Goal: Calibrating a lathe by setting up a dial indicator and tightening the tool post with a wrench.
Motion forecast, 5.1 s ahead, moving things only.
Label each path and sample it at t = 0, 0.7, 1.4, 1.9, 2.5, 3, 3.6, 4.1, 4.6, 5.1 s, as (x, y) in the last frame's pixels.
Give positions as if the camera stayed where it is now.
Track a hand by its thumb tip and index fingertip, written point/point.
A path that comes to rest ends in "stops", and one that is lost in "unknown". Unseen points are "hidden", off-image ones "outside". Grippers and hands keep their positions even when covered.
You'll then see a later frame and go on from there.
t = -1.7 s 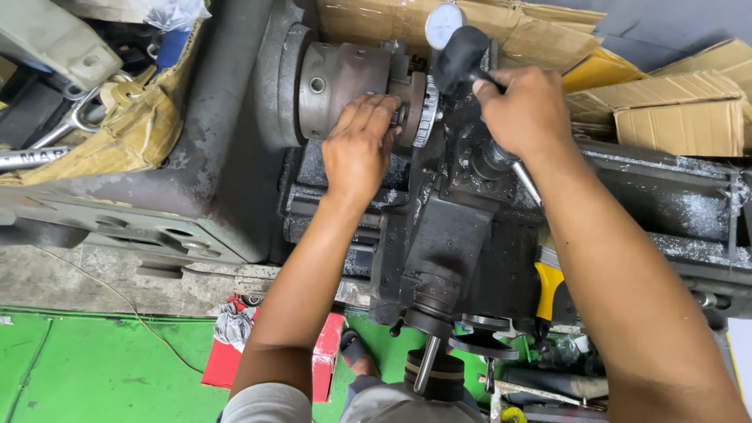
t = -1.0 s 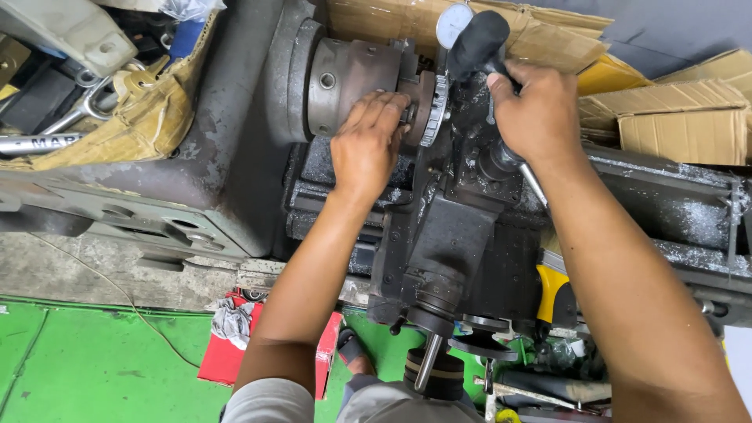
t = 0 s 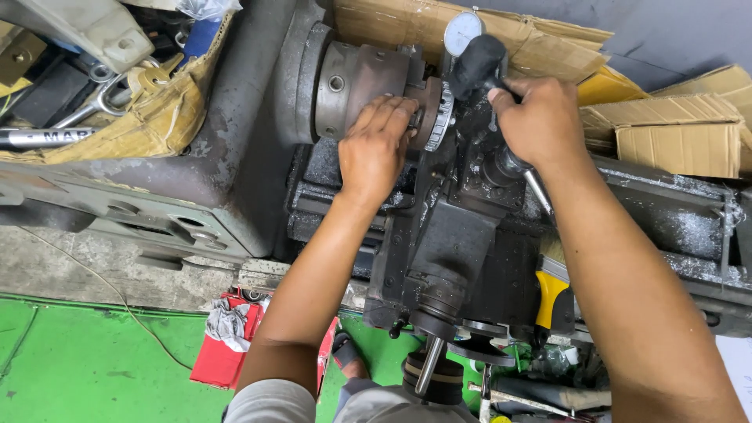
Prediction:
black rubber mallet: (476, 65) (486, 52) (523, 36) (520, 40) (524, 38) (527, 34) (527, 34) (524, 35) (523, 37) (511, 44)
metal lathe chuck with disc workpiece: (364, 92) (364, 91) (370, 91) (371, 91) (371, 94) (366, 93) (375, 90) (363, 93) (371, 91) (380, 87)
left hand: (408, 119)/(414, 103) (407, 119)/(414, 103) (420, 129)/(416, 102) (414, 149)/(412, 127) (408, 161)/(388, 182) (442, 48)/(429, 35) (415, 151)/(401, 159) (436, 61)/(425, 29) (428, 115)/(423, 93) (400, 98)/(379, 113)
right hand: (495, 88)/(501, 80) (504, 80)/(501, 81) (535, 69)/(537, 66) (536, 68)/(539, 66) (536, 67)/(538, 69) (538, 66)/(541, 65) (537, 67)/(539, 67) (536, 66)/(539, 65) (536, 66)/(539, 65) (525, 76)/(527, 73)

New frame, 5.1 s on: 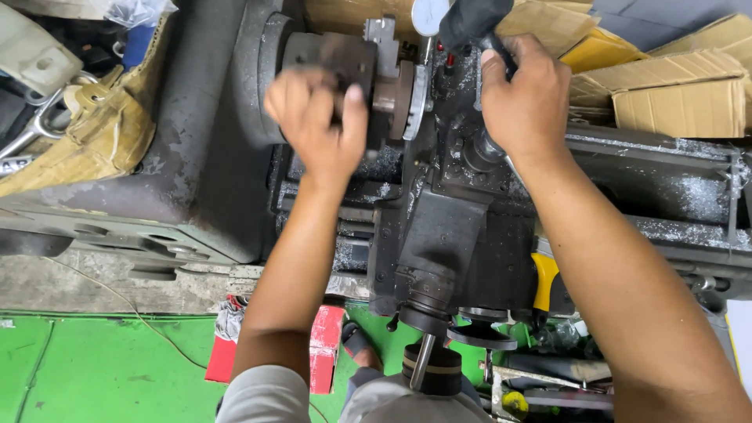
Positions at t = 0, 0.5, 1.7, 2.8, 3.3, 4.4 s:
black rubber mallet: (475, 19) (460, 33) (441, 50) (441, 46) (445, 36) outside
metal lathe chuck with disc workpiece: (331, 82) (325, 87) (319, 89) (315, 89) (315, 88) (323, 83)
left hand: (352, 93)/(336, 110) (389, 18)/(379, 19) (388, 46)/(381, 32) (385, 45)/(379, 39) (384, 46)/(380, 36) (383, 124)/(380, 93)
right hand: (492, 53)/(495, 49) (481, 61)/(483, 61) (464, 67)/(462, 66) (462, 68)/(469, 58) (464, 65)/(467, 57) (501, 42)/(508, 35)

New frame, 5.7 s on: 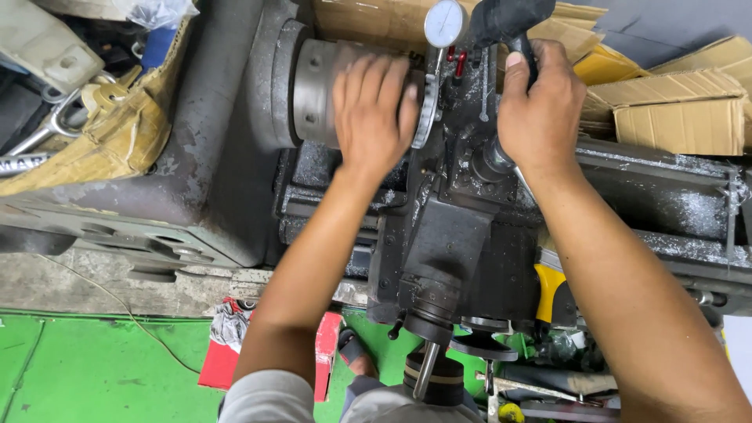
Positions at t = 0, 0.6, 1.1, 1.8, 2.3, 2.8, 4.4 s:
black rubber mallet: (511, 16) (508, 18) (509, 16) (508, 20) (508, 19) (508, 19) (706, 172)
metal lathe chuck with disc workpiece: (341, 92) (342, 92) (341, 91) (346, 90) (342, 90) (348, 89) (378, 110)
left hand: (410, 89)/(403, 64) (397, 53)/(383, 52) (420, 46)/(407, 27) (388, 159)/(375, 177) (409, 62)/(398, 27) (408, 100)/(401, 66) (426, 52)/(418, 39)
right hand: (519, 55)/(523, 53) (518, 55)/(525, 52) (520, 55)/(526, 51) (518, 55)/(521, 54) (519, 54)/(522, 53) (518, 54)/(523, 52) (694, 198)/(698, 200)

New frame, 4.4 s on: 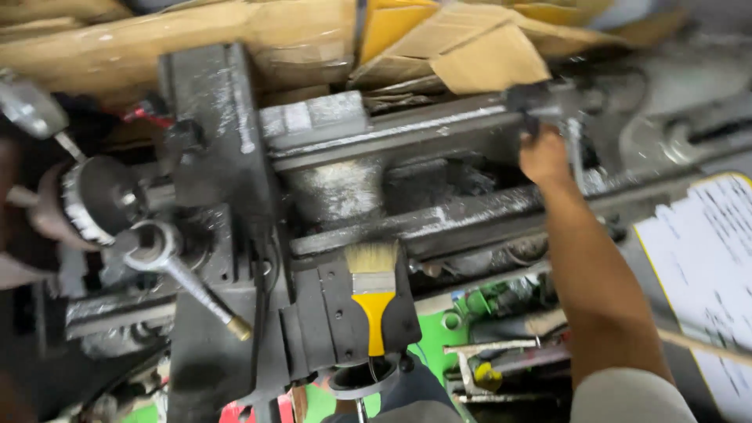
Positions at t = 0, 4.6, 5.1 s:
black rubber mallet: (529, 100) (512, 113) (512, 113)
metal lathe chuck with disc workpiece: (21, 229) hidden outside

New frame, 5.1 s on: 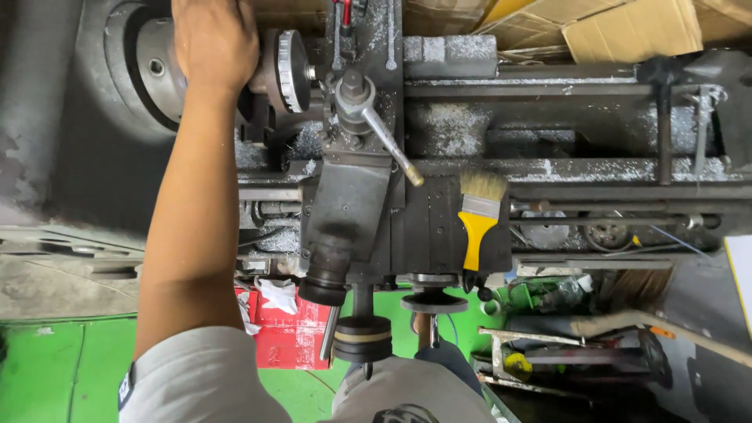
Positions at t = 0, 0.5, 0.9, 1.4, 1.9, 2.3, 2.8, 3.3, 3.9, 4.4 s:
metal lathe chuck with disc workpiece: (190, 71) (195, 54) (221, 31) (228, 21) (182, 45) (172, 65) (176, 77) stops
silver offset ring wrench: hidden hidden (523, 31) outside outside (343, 18) (337, 13) (325, 2) outside outside
left hand: outside/(231, 9) outside outside outside outside outside/(224, 3) (282, 36)/outside (282, 36)/outside (283, 38)/outside (285, 37)/outside

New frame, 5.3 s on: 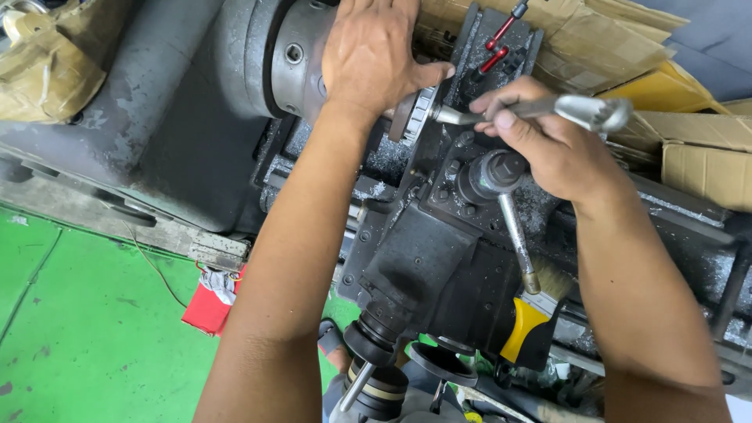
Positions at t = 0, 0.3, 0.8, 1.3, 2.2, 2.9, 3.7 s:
silver offset ring wrench: (531, 108) (531, 91) (533, 60) (515, 52) (530, 103) (527, 65) (515, 49)
left hand: (448, 71)/(407, 10) (450, 70)/outside (423, 23)/(405, 30) (422, 23)/(406, 18) (428, 30)/(408, 14) (404, 24)/(396, 39) (401, 29)/(390, 47)
right hand: (498, 121)/(485, 115) (504, 97)/(490, 101) (512, 59)/(497, 81) (527, 19)/(512, 21) (510, 107)/(497, 104) (520, 50)/(498, 73) (533, 54)/(493, 59)

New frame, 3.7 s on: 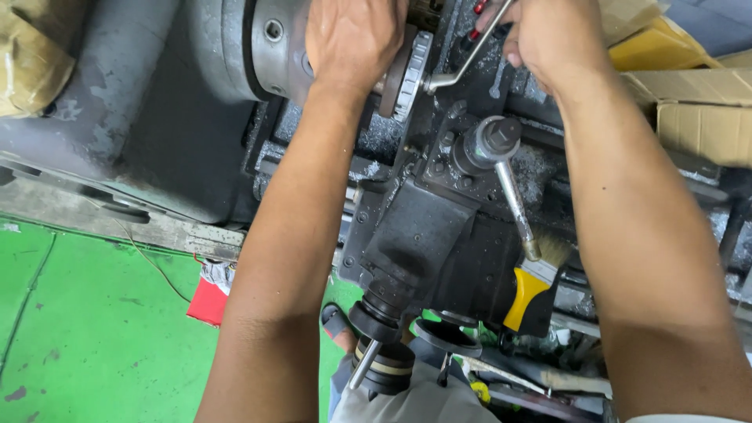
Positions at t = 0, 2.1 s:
silver offset ring wrench: (505, 9) (712, 148)
right hand: (524, 13)/(483, 21) (688, 144)/(661, 127)

